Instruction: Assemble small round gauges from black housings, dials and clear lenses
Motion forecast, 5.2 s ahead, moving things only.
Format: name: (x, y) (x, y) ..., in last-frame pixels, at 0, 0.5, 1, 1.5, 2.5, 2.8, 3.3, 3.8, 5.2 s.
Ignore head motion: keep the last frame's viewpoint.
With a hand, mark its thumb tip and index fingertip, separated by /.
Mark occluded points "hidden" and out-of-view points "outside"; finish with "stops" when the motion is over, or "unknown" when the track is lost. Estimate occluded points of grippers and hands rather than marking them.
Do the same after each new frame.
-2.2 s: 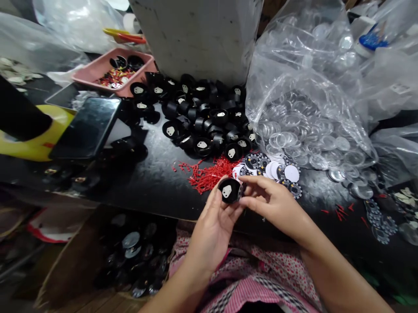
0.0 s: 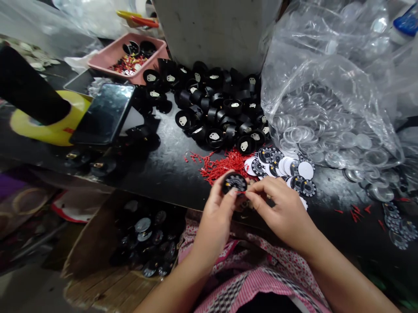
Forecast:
black round gauge housing: (234, 184) (244, 189) (242, 190) (245, 191) (248, 194) (255, 202) (175, 227) hidden hidden
black round gauge housing: (245, 145) (245, 145) (245, 145) (245, 145) (245, 145) (245, 145) (245, 145) (232, 175) (252, 188)
printed gauge dial: (235, 183) (246, 189) hidden hidden (248, 195) hidden hidden hidden hidden
clear round lens: hidden hidden hidden hidden (250, 193) (256, 203) hidden hidden hidden
left hand: (234, 187)/(233, 174) (246, 196)/(246, 184) (245, 197)/(245, 185) (243, 192)/(246, 184) (250, 189)/(253, 177) (260, 204)/(258, 183) (180, 231)/(177, 216) (223, 181)/(226, 169) (244, 185)/(250, 175)
right hand: (250, 193)/(250, 198) (253, 195)/(254, 203) (251, 198)/(257, 209) (252, 191)/(249, 197) (258, 190)/(245, 177) (260, 176)/(261, 195) (242, 151)/(247, 135) (235, 178)/(235, 152) (266, 184)/(256, 179)

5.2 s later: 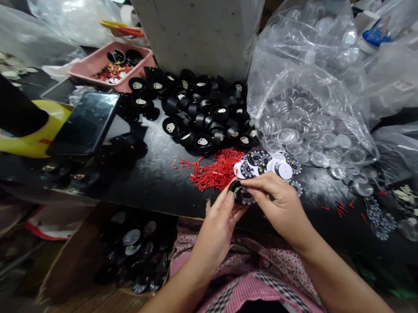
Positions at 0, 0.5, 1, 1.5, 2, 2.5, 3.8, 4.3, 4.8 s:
black round gauge housing: (239, 191) (241, 198) (217, 206) (210, 197) (214, 192) (228, 191) (234, 193) stops
printed gauge dial: (244, 196) (245, 200) (219, 207) (211, 197) (216, 191) (230, 190) hidden (234, 190) (233, 192)
left hand: (231, 190)/(238, 179) (242, 202)/(244, 187) (217, 209)/(217, 197) (209, 198)/(211, 187) (214, 191)/(218, 183) (229, 194)/(228, 181) (233, 200)/(233, 185) (227, 196)/(226, 180) (225, 189)/(234, 184)
right hand: (252, 187)/(242, 183) (247, 193)/(250, 188) (245, 191)/(242, 195) (238, 189)/(240, 193) (239, 193)/(239, 191) (238, 198)/(237, 206) (239, 195)/(239, 201) (266, 157)/(264, 153) (287, 148)/(283, 142)

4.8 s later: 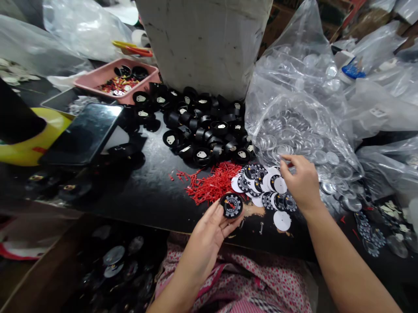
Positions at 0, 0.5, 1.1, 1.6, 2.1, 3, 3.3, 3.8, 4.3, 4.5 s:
black round gauge housing: (231, 205) (235, 210) (229, 242) hidden hidden hidden hidden hidden hidden hidden
black round gauge housing: (242, 155) (242, 155) (242, 155) (242, 155) (245, 173) (252, 215) (241, 222) (240, 218) (239, 210) (238, 207)
printed gauge dial: hidden hidden hidden hidden hidden hidden hidden (286, 178) (265, 203) (263, 206)
small red gauge needle: (231, 204) (237, 210) hidden hidden hidden hidden hidden hidden hidden hidden
clear round lens: (285, 163) (238, 209) (230, 241) hidden hidden hidden hidden hidden hidden hidden
left hand: (223, 202)/(232, 197) (236, 209)/(240, 196) (227, 245)/(230, 220) (157, 251)/(158, 224) (243, 158)/(246, 146) (258, 215)/(259, 207) (248, 214)/(252, 212) (235, 205)/(244, 204) (228, 200)/(243, 196) (231, 203)/(241, 195)
right hand: (283, 163)/(279, 157) (244, 206)/(239, 203) (237, 217)/(235, 229) unknown

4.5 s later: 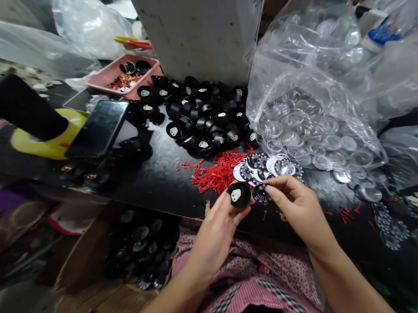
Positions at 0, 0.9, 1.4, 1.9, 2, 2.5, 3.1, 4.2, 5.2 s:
black round gauge housing: (238, 195) (243, 217) (213, 204) (220, 198) (219, 197) (232, 195) (234, 202) hidden (244, 207)
printed gauge dial: (262, 194) (245, 220) (212, 204) (218, 197) (218, 197) (231, 194) hidden hidden hidden
clear round lens: hidden hidden hidden hidden hidden hidden hidden (273, 147) (243, 207)
left hand: (230, 191)/(240, 184) (244, 219)/(247, 205) (214, 202)/(215, 195) (217, 197)/(220, 189) (218, 198)/(222, 190) (230, 199)/(230, 187) (235, 209)/(235, 194) unknown
right hand: (264, 188)/(260, 187) (250, 213)/(247, 208) (235, 183)/(235, 183) (239, 197)/(238, 200) (237, 199)/(237, 201) (239, 200)/(239, 207) (243, 206)/(246, 218) (273, 149)/(273, 144) (241, 187)/(246, 205)

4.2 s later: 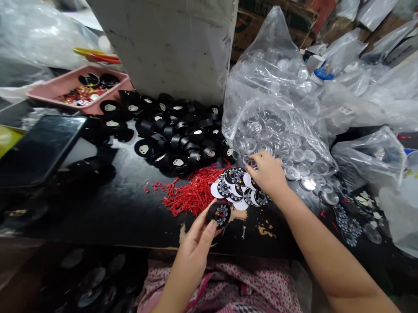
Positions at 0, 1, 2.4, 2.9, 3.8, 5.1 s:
black round gauge housing: (178, 163) (178, 163) (178, 164) (164, 178) (222, 211) (183, 228)
printed gauge dial: hidden hidden (262, 180) (256, 180) (226, 214) (185, 226)
clear round lens: (250, 162) (221, 227) hidden hidden hidden hidden
right hand: (250, 164)/(250, 158) (218, 206)/(224, 225) (260, 183)/(264, 174) (262, 179)/(261, 182) (229, 206)/(233, 208) (206, 222)/(205, 225)

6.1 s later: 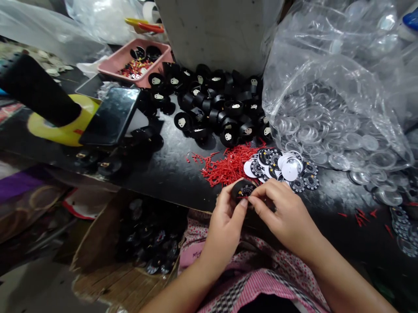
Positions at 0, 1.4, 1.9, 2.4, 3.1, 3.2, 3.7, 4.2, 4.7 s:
black round gauge housing: (243, 192) (243, 200) (245, 213) (233, 207) (226, 192) (233, 200) (247, 189) (251, 194) (251, 193)
printed gauge dial: (245, 191) (244, 200) (246, 212) (234, 206) (227, 192) (234, 202) (247, 189) (253, 193) (252, 192)
left hand: (246, 197)/(245, 185) (245, 193)/(244, 190) (240, 204)/(240, 203) (230, 202)/(233, 194) (231, 195)/(229, 184) (233, 199)/(232, 186) (244, 191)/(242, 179) (251, 200)/(251, 189) (254, 199)/(253, 183)

